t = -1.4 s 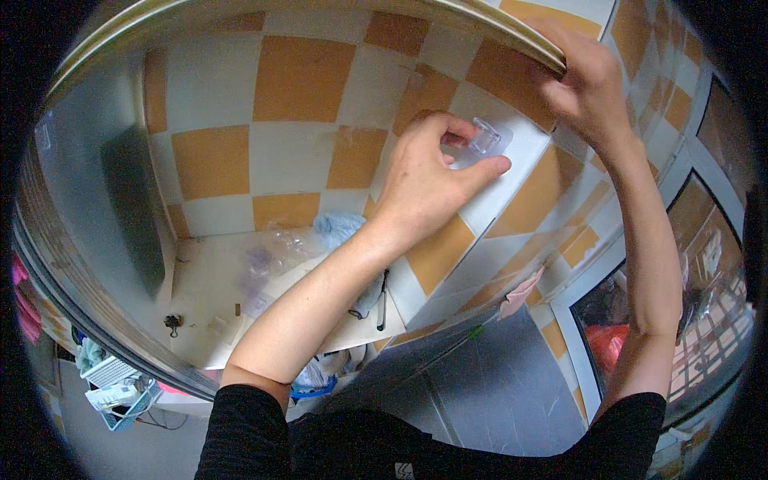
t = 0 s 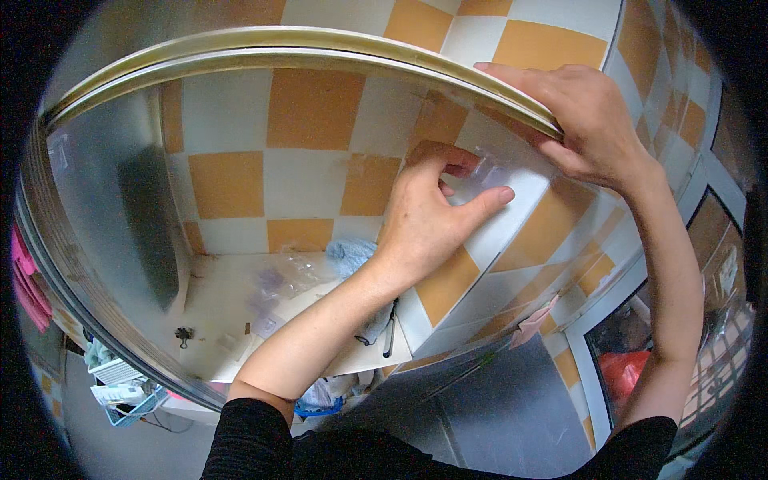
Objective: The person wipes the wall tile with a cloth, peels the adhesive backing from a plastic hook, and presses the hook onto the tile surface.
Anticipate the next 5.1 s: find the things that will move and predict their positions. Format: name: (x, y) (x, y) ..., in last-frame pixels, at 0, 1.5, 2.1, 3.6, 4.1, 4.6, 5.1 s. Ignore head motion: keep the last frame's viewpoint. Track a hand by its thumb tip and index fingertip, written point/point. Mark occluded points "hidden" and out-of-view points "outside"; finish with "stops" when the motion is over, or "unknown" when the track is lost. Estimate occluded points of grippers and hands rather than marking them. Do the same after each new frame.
clear plastic adhesive hook: (487, 173) (516, 154) (521, 156) (528, 158) stops
gold-edged shelf board: (294, 46) (321, 40) (341, 36) (351, 37) stops
left hand: (508, 199)/(470, 163) (536, 178)/(496, 149) (536, 178)/(500, 148) (543, 185)/(507, 155) (541, 182)/(504, 153) (541, 188)/(513, 154) (531, 236)/(531, 164)
right hand: (533, 130)/(483, 73) (526, 108)/(514, 69) (526, 107)/(521, 73) (523, 111)/(518, 72) stops

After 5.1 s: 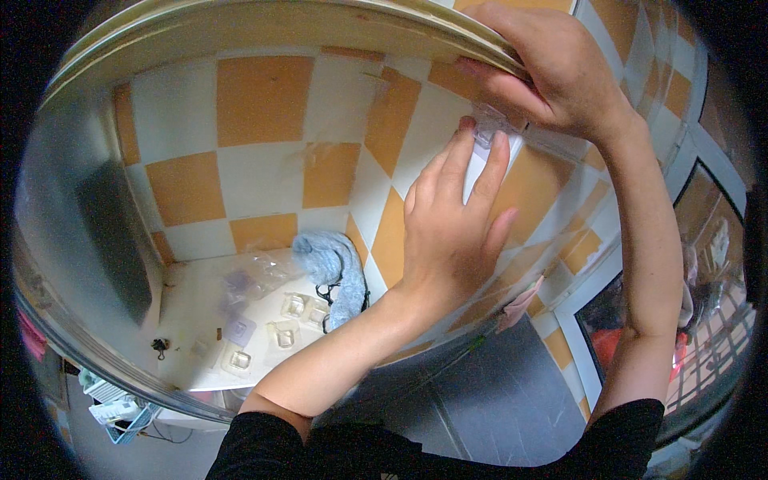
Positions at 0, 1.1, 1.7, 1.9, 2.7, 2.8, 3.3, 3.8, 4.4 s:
gold-edged shelf board: (282, 20) (299, 27) (296, 28) (299, 27) (287, 29) (279, 39) (255, 40) (285, 44) (285, 44)
left hand: (502, 216)/(494, 134) (517, 178)/(503, 122) (478, 222)/(486, 179) (457, 180)/(429, 96) (498, 199)/(470, 122) (496, 198)/(468, 126) (486, 218)/(464, 140) (494, 205)/(466, 114) (488, 199)/(466, 108)
right hand: (480, 78)/(465, 34) (482, 77)/(468, 38) (481, 83)/(471, 41) (478, 83)/(469, 38) (475, 105)/(454, 59) (462, 113)/(452, 68) (475, 121)/(471, 51) (494, 201)/(494, 171) (503, 203)/(496, 176)

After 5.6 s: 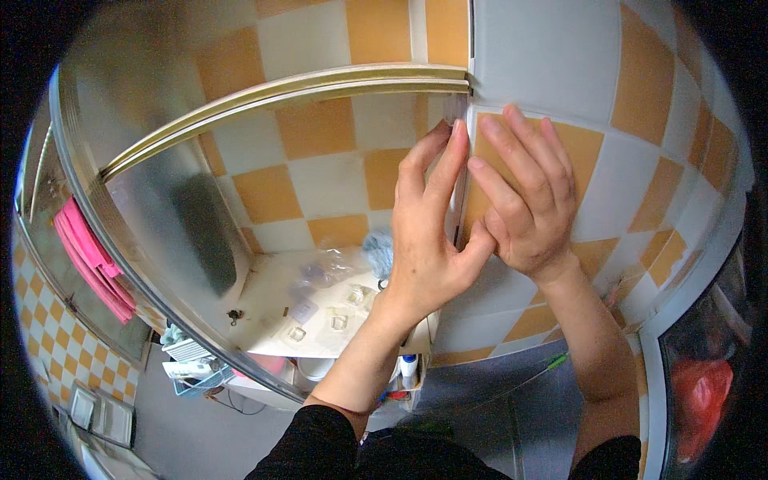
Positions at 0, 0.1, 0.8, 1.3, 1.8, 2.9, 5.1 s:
left hand: (477, 218)/(462, 127) (478, 220)/(460, 126) (500, 213)/(458, 114) (479, 224)/(446, 148) (250, 160)/(156, 138) (143, 161)/(157, 127) unknown
right hand: (489, 195)/(478, 161) (487, 193)/(476, 160) (503, 195)/(484, 155) (489, 189)/(470, 158) (488, 183)/(473, 164) (514, 181)/(479, 156) unknown

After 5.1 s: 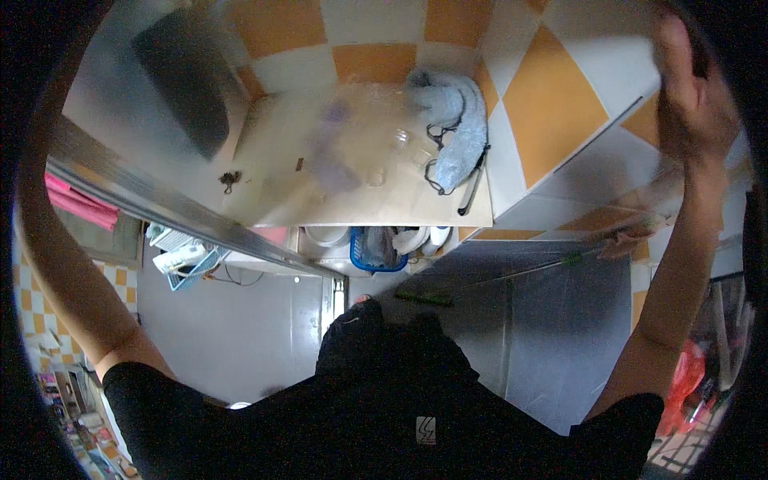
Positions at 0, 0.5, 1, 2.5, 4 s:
clear plastic adhesive hook: hidden hidden hidden (453, 214) (528, 43)

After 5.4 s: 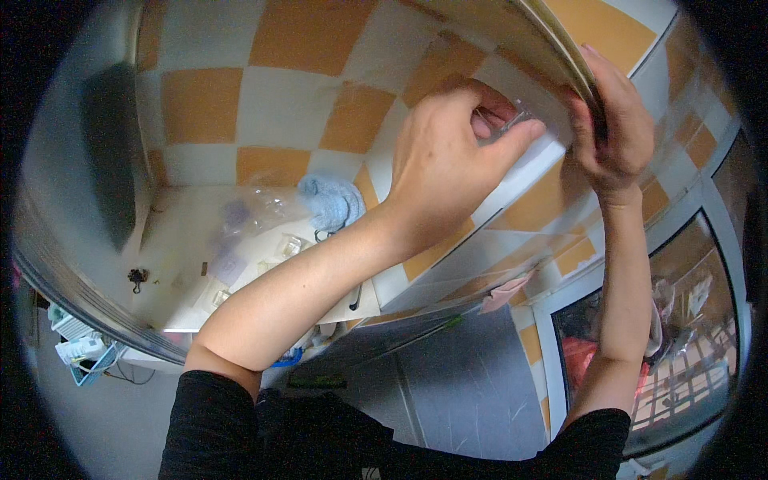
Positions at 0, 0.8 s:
clear plastic adhesive hook: (512, 119) (543, 116)
gold-edged shelf board: (462, 10) (482, 10)
left hand: (533, 132)/(501, 120) (554, 115)/(537, 97)
right hand: (573, 89)/(580, 55) (584, 101)/(581, 55)

